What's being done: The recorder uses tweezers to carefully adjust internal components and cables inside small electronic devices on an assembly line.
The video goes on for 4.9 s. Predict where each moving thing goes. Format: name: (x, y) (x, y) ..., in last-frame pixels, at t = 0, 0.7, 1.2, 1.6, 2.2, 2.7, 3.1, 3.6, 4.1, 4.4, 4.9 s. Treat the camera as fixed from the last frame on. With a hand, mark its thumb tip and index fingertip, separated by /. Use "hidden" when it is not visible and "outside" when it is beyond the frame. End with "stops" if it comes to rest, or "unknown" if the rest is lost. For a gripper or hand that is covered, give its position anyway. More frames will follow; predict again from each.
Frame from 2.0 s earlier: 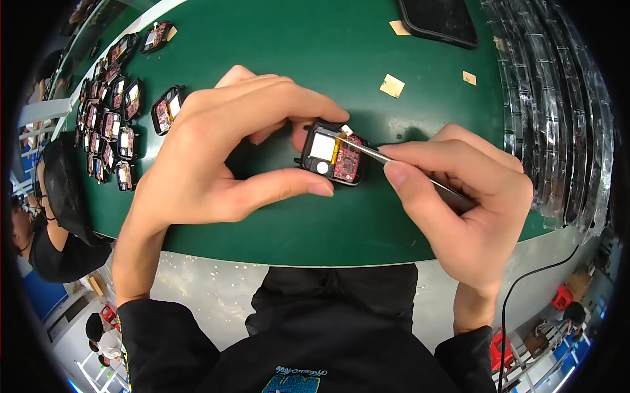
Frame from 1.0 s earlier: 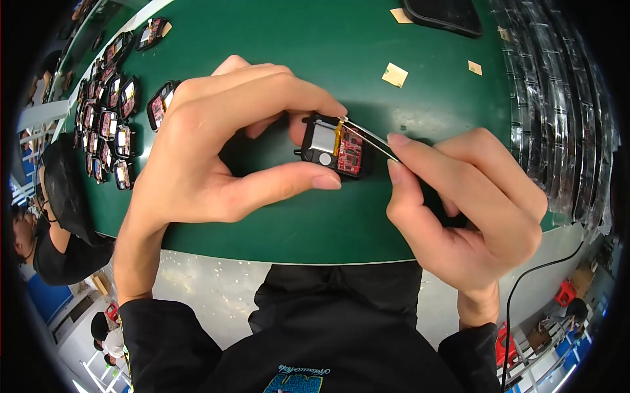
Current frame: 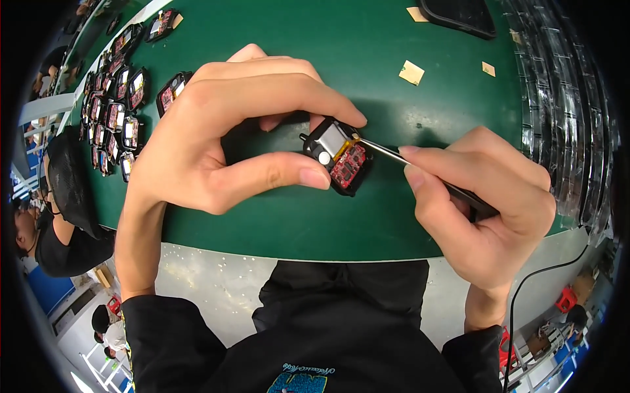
metal tweezers: (418, 170) (418, 171) (416, 173) (415, 175) (395, 170) (437, 170) (437, 155) hidden hidden hidden hidden
small black device with red circuit board: (339, 157) (339, 159) (334, 161) (333, 161) (333, 159) (328, 152) (348, 41) (609, 165) stops
clear plastic tray: hidden hidden hidden hidden hidden hidden (429, 205) (429, 205) (429, 205) (433, 209) (439, 213)
left hand: (319, 212)/(332, 115) (314, 204)/(330, 129) (315, 211)/(328, 130) (316, 209)/(327, 128) (317, 203)/(329, 130) (323, 176)/(339, 122) (383, 132)/outside unknown
right hand: (427, 178)/(416, 155) (425, 179)/(414, 156) (421, 178)/(410, 155) (421, 177)/(409, 156) (415, 178)/(404, 163) (429, 168)/(434, 147) (430, 159)/(430, 140) (434, 239)/(434, 242) (380, 185)/(380, 186) (379, 164)/(381, 162) (402, 153)/(402, 145)

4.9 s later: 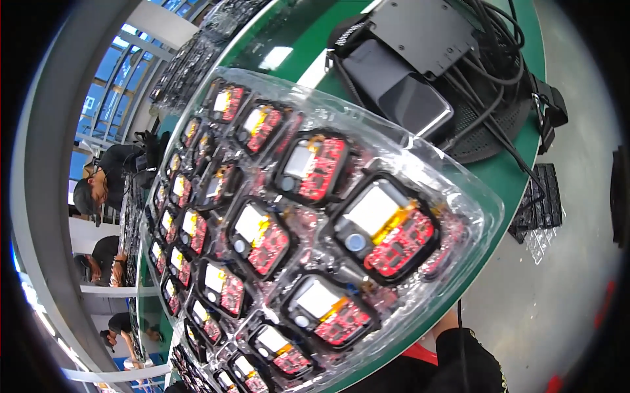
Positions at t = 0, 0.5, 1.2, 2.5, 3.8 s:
small black device with red circuit board: hidden hidden hidden (157, 322) (235, 374)
clear plastic tray: (467, 268) (479, 258) (588, 272) (208, 253) (250, 254)
left hand: (309, 377)/(258, 339) (318, 387)/(264, 358) (335, 372)/(247, 347) (295, 389)/(230, 374) (258, 372)/(231, 352)
right hand: (395, 267)/(393, 259) (438, 248)/(439, 244) (603, 264)/(609, 256) (132, 252)/(141, 229) outside

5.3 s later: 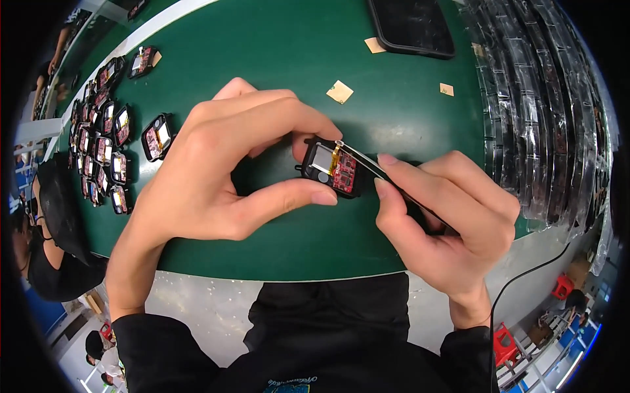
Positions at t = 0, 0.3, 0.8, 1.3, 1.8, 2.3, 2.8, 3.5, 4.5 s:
metal tweezers: (391, 181) (396, 186) (394, 192) (395, 193) (391, 195) (399, 194) (369, 181) (339, 162) hidden
small black device with red circuit board: (332, 167) (327, 176) (323, 180) (324, 182) (321, 184) (323, 178) (325, 168) (308, 159) hidden
left hand: (315, 212)/(326, 135) (306, 227)/(318, 143) (301, 234)/(315, 150) (299, 227)/(315, 154) (303, 228)/(315, 155) (301, 214)/(328, 148) (266, 182)/(340, 119) unknown
right hand: (393, 187)/(389, 158) (395, 191)/(389, 166) (396, 198)/(385, 178) (394, 197)/(385, 177) (389, 197)/(379, 177) (398, 197)/(391, 179) (326, 196)/(349, 151) (313, 191)/(338, 153) unknown

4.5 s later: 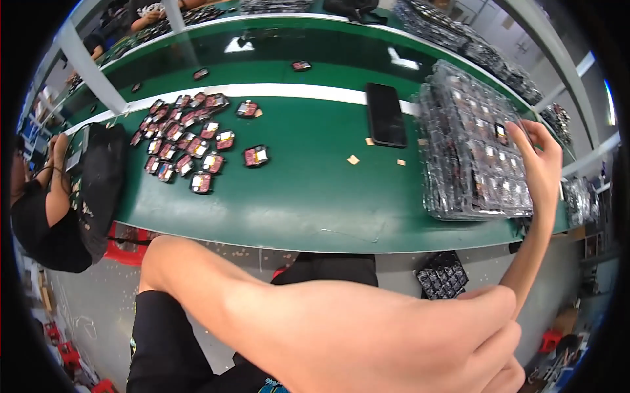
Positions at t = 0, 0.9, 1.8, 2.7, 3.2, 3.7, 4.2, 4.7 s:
metal tweezers: hidden (372, 204) (375, 186) (368, 201) (359, 197) (365, 203) stops
small black device with red circuit board: (300, 66) (308, 74) (331, 182) (335, 192) stops
left hand: (478, 368)/(450, 374) (309, 79)/(310, 68) (317, 199)/(334, 168) (326, 218)/(336, 180) (324, 217)/(332, 178) stops
right hand: (510, 128)/(520, 126) (358, 201)/(362, 197) (372, 193)/(372, 184) (365, 203)/(364, 194) (363, 202)/(361, 188) (365, 208)/(361, 194) stops

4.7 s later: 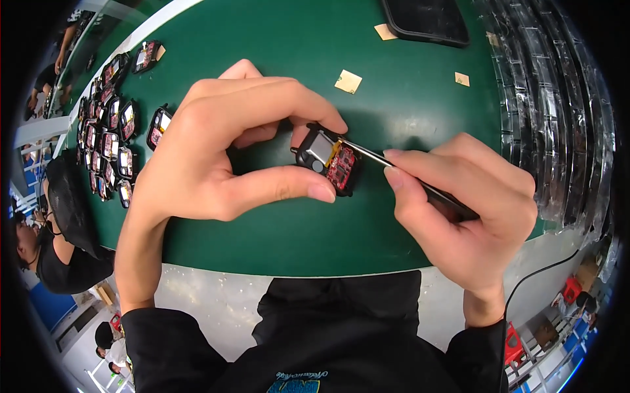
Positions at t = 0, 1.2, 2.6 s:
metal tweezers: (405, 175) (407, 142) hidden
left hand: (310, 216)/(323, 127) (301, 192)/(338, 114) outside
right hand: (406, 176)/(400, 155) (408, 155)/(406, 137) unknown

